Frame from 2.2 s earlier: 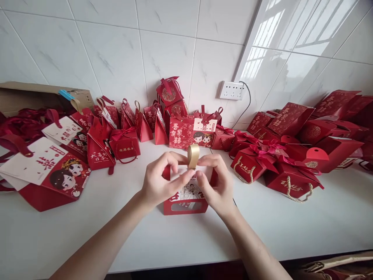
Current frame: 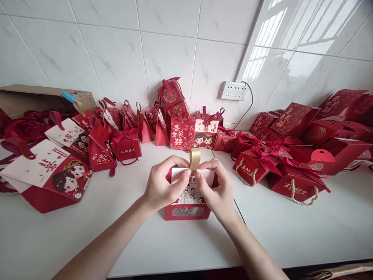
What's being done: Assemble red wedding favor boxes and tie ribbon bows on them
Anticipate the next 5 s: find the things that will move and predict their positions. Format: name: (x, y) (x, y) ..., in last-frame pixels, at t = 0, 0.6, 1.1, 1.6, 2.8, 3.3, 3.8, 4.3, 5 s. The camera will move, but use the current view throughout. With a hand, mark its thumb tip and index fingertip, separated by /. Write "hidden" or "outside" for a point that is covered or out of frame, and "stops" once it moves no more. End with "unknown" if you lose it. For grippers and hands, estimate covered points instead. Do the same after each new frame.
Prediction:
red window gift bag with gold loop handle: (187, 196) (185, 205) (186, 210) (186, 213) (187, 213) (189, 207) (190, 217) stops
left hand: (189, 169)/(188, 172) (190, 171)/(188, 167) (190, 173)/(184, 175) (189, 172)/(187, 176) (185, 175)/(183, 176) (176, 200)/(165, 172) (188, 180)/(187, 180) (187, 181)/(190, 179) (188, 179)/(190, 179)
right hand: (196, 171)/(198, 173) (196, 169)/(200, 175) (197, 171)/(198, 174) (199, 173)/(199, 176) (199, 173)/(197, 169) (211, 204)/(225, 176) (201, 186)/(194, 177) (204, 183)/(195, 182) (203, 181)/(199, 183)

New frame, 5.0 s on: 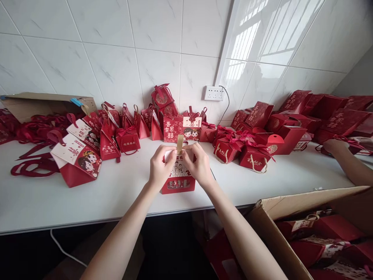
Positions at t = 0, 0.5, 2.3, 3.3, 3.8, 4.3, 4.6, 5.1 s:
red window gift bag with gold loop handle: (178, 173) (178, 174) (215, 213) (217, 210) (218, 208) (223, 220) (222, 205) (240, 209)
left hand: (175, 151)/(176, 152) (176, 152)/(175, 152) (206, 238)/(186, 195) (179, 195)/(187, 193) (201, 241)/(182, 184) (193, 241)/(179, 186) (187, 208)/(188, 187) (198, 198)/(216, 202)
right hand: (184, 151)/(182, 153) (183, 152)/(181, 152) (226, 217)/(212, 207) (241, 197)/(227, 202) (242, 222)/(231, 211) unknown

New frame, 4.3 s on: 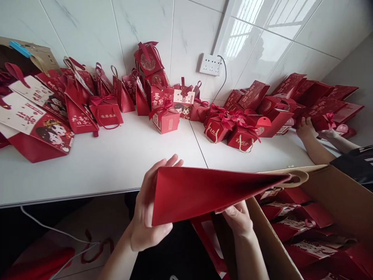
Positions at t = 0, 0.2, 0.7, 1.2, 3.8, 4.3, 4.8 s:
red window gift bag with gold loop handle: (209, 193) (208, 179) (226, 183) (282, 229) hidden hidden hidden
left hand: (177, 213)/(164, 160) (172, 182)/(175, 162) (185, 173)/(203, 177) (230, 245)/(216, 175) (283, 256)/(285, 241) (259, 216)/(275, 199) (149, 103)/(147, 98)

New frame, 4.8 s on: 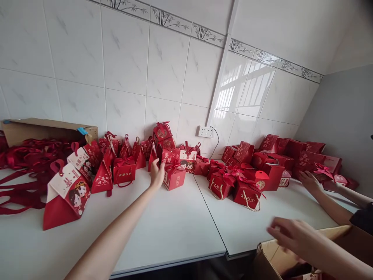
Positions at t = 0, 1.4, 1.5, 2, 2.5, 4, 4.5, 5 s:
small red cube favor box: (174, 178) (174, 182) (174, 182) (174, 183) (173, 185) (176, 187) (175, 189) (177, 186)
red satin ribbon: (173, 168) (174, 182) stops
left hand: (164, 163)/(162, 159) (169, 173)/(168, 175) (168, 173)/(167, 175) (167, 174)/(166, 178) (167, 174)/(168, 173) (177, 180)/(175, 181) stops
right hand: (251, 224)/(257, 234) (186, 181)/(181, 166) (193, 175)/(183, 168) (184, 171)/(183, 180) (196, 164)/(194, 170) (164, 204)/(167, 213) (165, 212)/(169, 222) (185, 185)/(189, 191)

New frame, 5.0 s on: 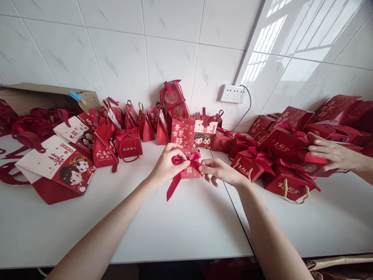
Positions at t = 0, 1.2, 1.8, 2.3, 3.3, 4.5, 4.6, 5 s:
small red cube favor box: (189, 166) (202, 181) (201, 188) (195, 182) (183, 184) (183, 186) stops
red satin ribbon: (188, 162) (196, 159) (206, 135) (201, 193) (180, 166) (180, 168) stops
left hand: (188, 162)/(185, 163) (185, 153)/(175, 165) (201, 101)/(208, 102) (200, 171)/(190, 159) (181, 170)/(184, 167) (179, 168)/(182, 170) (179, 168)/(182, 170) (178, 169)/(180, 166)
right hand: (198, 171)/(203, 177) (224, 112)/(213, 116) (226, 115)/(213, 118) (198, 160)/(193, 164) (188, 170)/(188, 170) (191, 173)/(189, 174) (190, 173)/(189, 174) (189, 170)/(190, 174)

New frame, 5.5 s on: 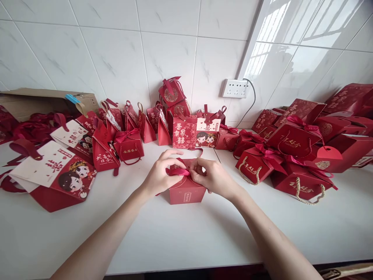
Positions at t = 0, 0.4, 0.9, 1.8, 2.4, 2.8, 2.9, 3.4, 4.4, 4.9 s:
small red cube favor box: (186, 187) (186, 188) (186, 190) (187, 194) (189, 194) (186, 199) (188, 201) (187, 202) (189, 199) (190, 202)
red satin ribbon: (182, 171) (182, 172) (182, 172) (185, 178) (187, 176) (186, 182) (189, 181) (190, 174) (200, 173) (203, 176)
left hand: (182, 174)/(184, 173) (180, 172)/(182, 173) (177, 171)/(178, 172) (187, 175)/(183, 178) (185, 176)/(181, 177) (190, 184)/(186, 184) (189, 182)/(186, 183) (179, 187)/(187, 180) (141, 139)/(140, 142) (156, 155)/(151, 150)
right hand: (192, 175)/(193, 178) (193, 173)/(192, 176) (193, 174)/(192, 175) (192, 175)/(192, 180) (195, 184)/(195, 184) (196, 187)/(199, 185) (199, 189)/(203, 183) (209, 185)/(215, 178) (264, 139)/(255, 146) (280, 140)/(269, 158)

